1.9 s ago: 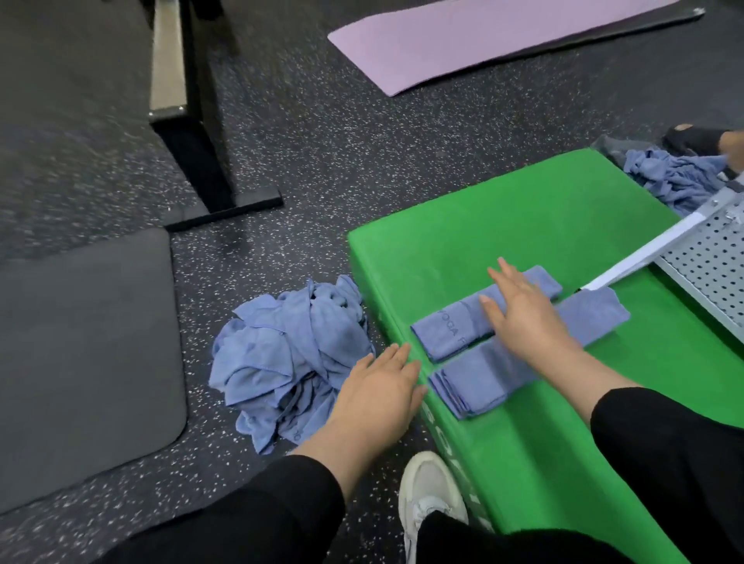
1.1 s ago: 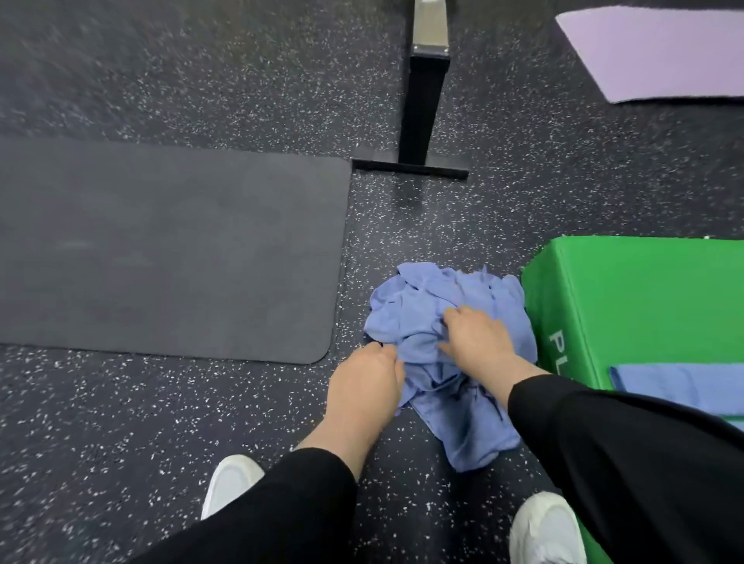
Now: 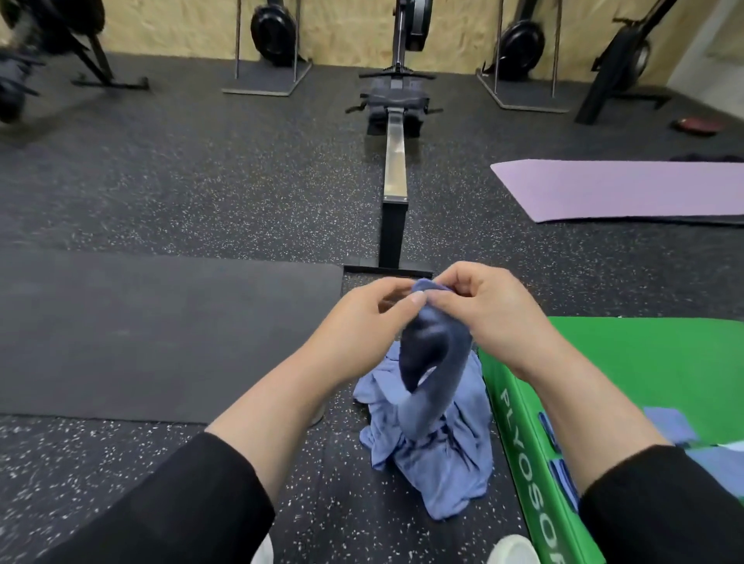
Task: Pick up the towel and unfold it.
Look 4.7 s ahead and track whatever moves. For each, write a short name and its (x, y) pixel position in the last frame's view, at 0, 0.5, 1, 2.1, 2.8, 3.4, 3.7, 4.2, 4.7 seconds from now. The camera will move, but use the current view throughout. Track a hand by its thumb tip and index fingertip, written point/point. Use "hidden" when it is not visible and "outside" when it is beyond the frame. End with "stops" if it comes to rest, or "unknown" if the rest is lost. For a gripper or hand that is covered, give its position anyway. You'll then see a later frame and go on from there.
blue towel: (432, 355) (384, 320) (400, 353) (401, 340) (403, 344) (409, 339) (420, 346) (400, 328) (391, 351)
left hand: (419, 296)/(425, 285) (345, 222)/(330, 261) (420, 290)/(414, 292) (351, 238)/(344, 266) (374, 256)/(365, 272) (379, 265)/(371, 284) (417, 294)/(421, 282) (354, 264)/(357, 280) (368, 313)/(342, 314)
right hand: (422, 292)/(429, 298) (410, 301)/(421, 316) (406, 290)/(415, 299) (423, 296)/(430, 308) (420, 305)/(430, 313) (422, 296)/(432, 304) (415, 299)/(415, 293) (432, 290)/(471, 307) (429, 277)/(465, 305)

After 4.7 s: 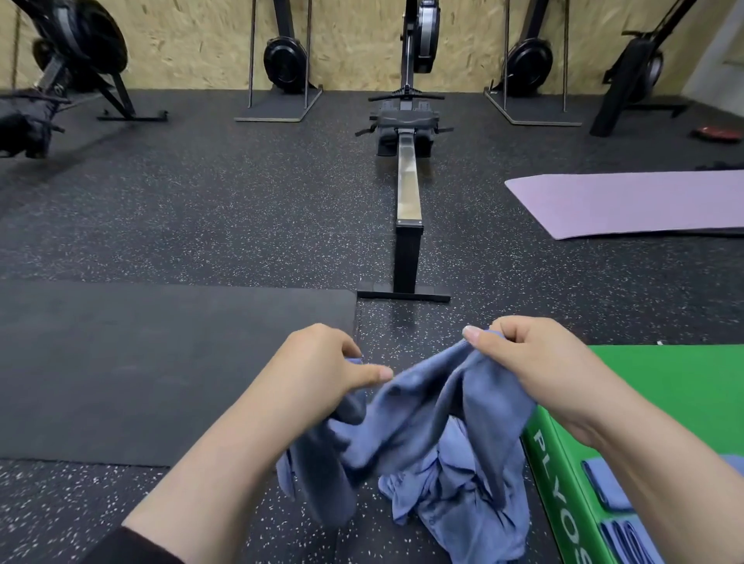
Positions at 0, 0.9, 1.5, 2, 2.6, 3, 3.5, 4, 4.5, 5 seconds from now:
blue towel: (416, 416) (403, 402) (416, 415) (452, 436) (444, 430) (430, 409) (423, 432) (433, 436) (426, 436) (428, 419)
left hand: (387, 368)/(357, 366) (391, 334)/(405, 347) (404, 362)/(428, 368) (398, 365)/(409, 351) (391, 383)/(405, 393) (305, 392)/(331, 386) (264, 410)/(289, 411) (287, 386)/(284, 411) (272, 365)/(279, 395) (280, 344)/(276, 372)
right hand: (459, 327)/(504, 360) (430, 365)/(409, 376) (448, 360)/(426, 368) (473, 343)/(454, 359) (499, 339)/(471, 350) (541, 323)/(507, 318) (565, 364)/(542, 371) (582, 364)/(563, 371) (589, 358)/(573, 357) (596, 351)/(581, 356)

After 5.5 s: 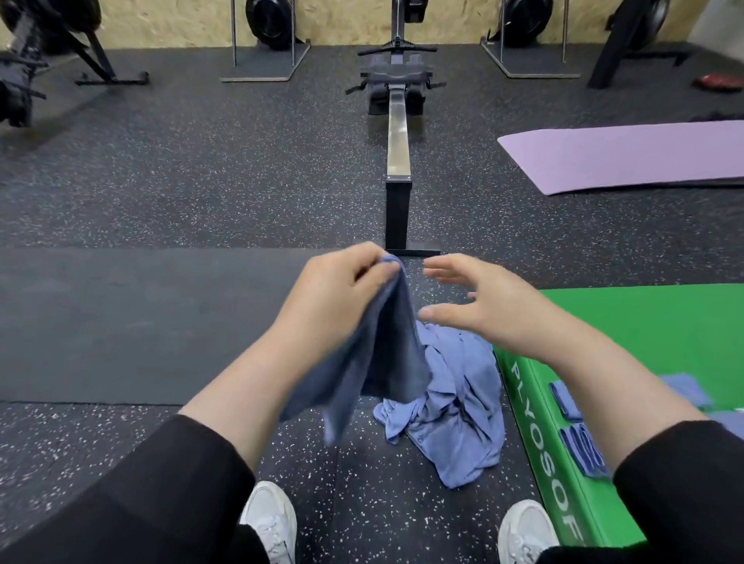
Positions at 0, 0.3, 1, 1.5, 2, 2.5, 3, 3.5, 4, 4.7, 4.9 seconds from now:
blue towel: (370, 343) (361, 356) (389, 307) (405, 301) (406, 302) (394, 336) (395, 330) (404, 319) (415, 327) (413, 300) (413, 331)
left hand: (390, 264)/(386, 279) (399, 263)/(373, 277) (357, 306)/(335, 315) (290, 265)/(294, 279) (328, 249)/(324, 265) (394, 270)/(389, 285) (402, 282)/(414, 284) (388, 294)/(393, 282) (378, 304)/(360, 320) (371, 259)/(373, 257) (372, 278)/(367, 289)
right hand: (420, 318)/(422, 270) (377, 291)/(378, 295) (440, 235)/(437, 241) (490, 234)/(485, 249) (468, 237)/(485, 266) (413, 277)/(420, 306) (404, 264)/(385, 286) (424, 278)/(401, 284) (455, 279)/(437, 287) (459, 251)/(459, 265) (446, 272)/(453, 286)

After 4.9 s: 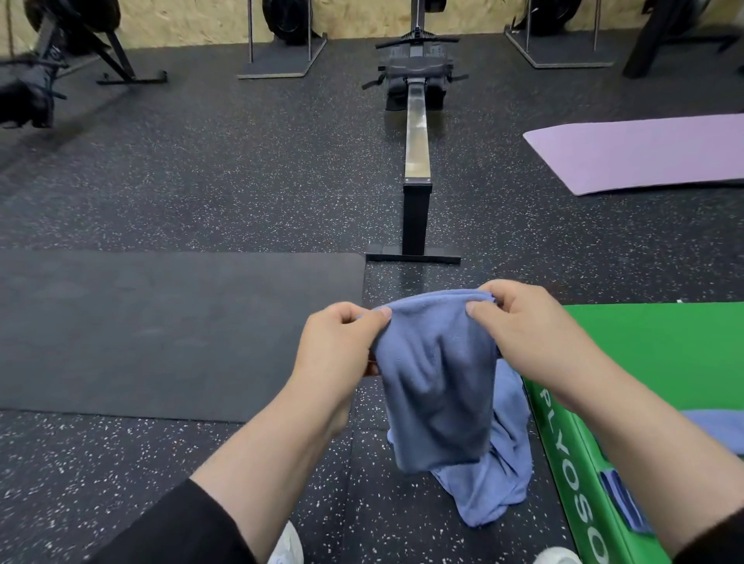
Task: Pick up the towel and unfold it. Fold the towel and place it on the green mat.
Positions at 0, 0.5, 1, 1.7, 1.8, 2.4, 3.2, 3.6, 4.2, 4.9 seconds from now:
blue towel: (436, 378) (413, 377) (417, 345) (446, 355) (457, 347) (455, 335) (572, 336) (681, 428) (676, 454) (713, 497)
left hand: (388, 312)/(381, 327) (415, 314)/(411, 325) (403, 317)/(395, 288) (425, 426)/(438, 382) (412, 443)/(430, 405) (368, 451)/(356, 433) (493, 390)/(490, 373) (640, 451)/(637, 449) (641, 448)/(632, 446) (675, 490)/(677, 454)
right hand: (476, 306)/(485, 324) (426, 316)/(436, 344) (433, 301)/(417, 295) (509, 235)/(502, 240) (541, 221)/(531, 223) (572, 238)/(559, 239) outside outside outside outside

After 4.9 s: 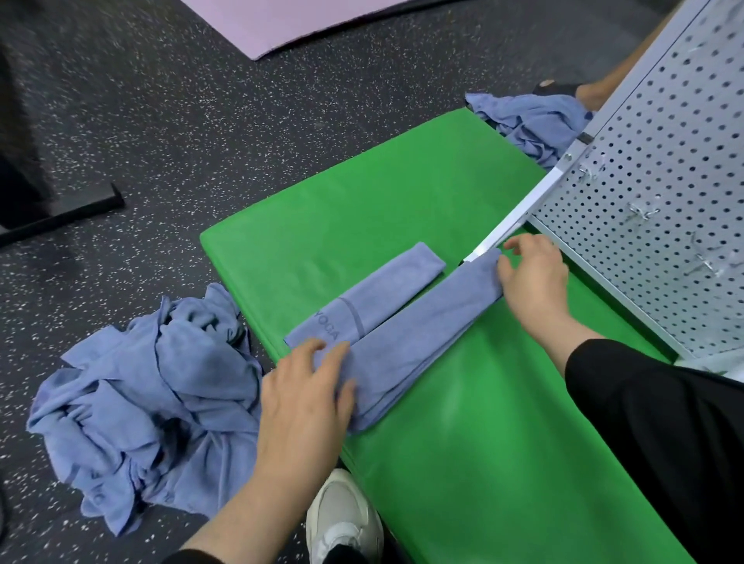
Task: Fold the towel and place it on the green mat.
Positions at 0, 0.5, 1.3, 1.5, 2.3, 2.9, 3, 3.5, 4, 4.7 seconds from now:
blue towel: (421, 331) (414, 338) (450, 286) stops
blue towel: hidden hidden (215, 402) (215, 402) (174, 414) hidden hidden outside outside hidden
left hand: (349, 387)/(339, 348) (371, 411)/(367, 366) (110, 425)/(114, 422) outside outside unknown
right hand: (504, 260)/(510, 251) (449, 290)/(478, 258) (141, 358)/(157, 326) (68, 398)/(103, 367) (111, 359)/(113, 358) unknown

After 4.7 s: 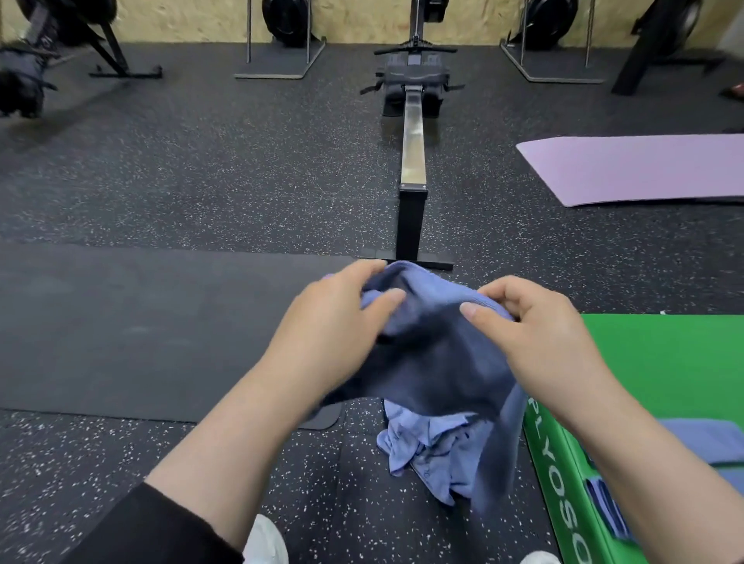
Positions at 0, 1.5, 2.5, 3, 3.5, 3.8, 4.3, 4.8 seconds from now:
blue towel: (436, 349) (433, 394) (421, 385) (426, 383) (433, 404) (433, 370) (450, 406) (435, 371)
left hand: (396, 290)/(393, 265) (434, 334)/(440, 309) (373, 302)/(385, 294) (402, 291)/(381, 334) (458, 329)/(460, 346) (409, 293)/(408, 332) (427, 363)/(438, 352) (340, 354)/(351, 350)
right hand: (463, 308)/(468, 315) (438, 331)/(434, 339) (456, 321)/(441, 346) (451, 327)/(438, 359) (454, 307)/(433, 327) (468, 328)/(448, 334) (480, 325)/(455, 335) (534, 293)/(512, 293)

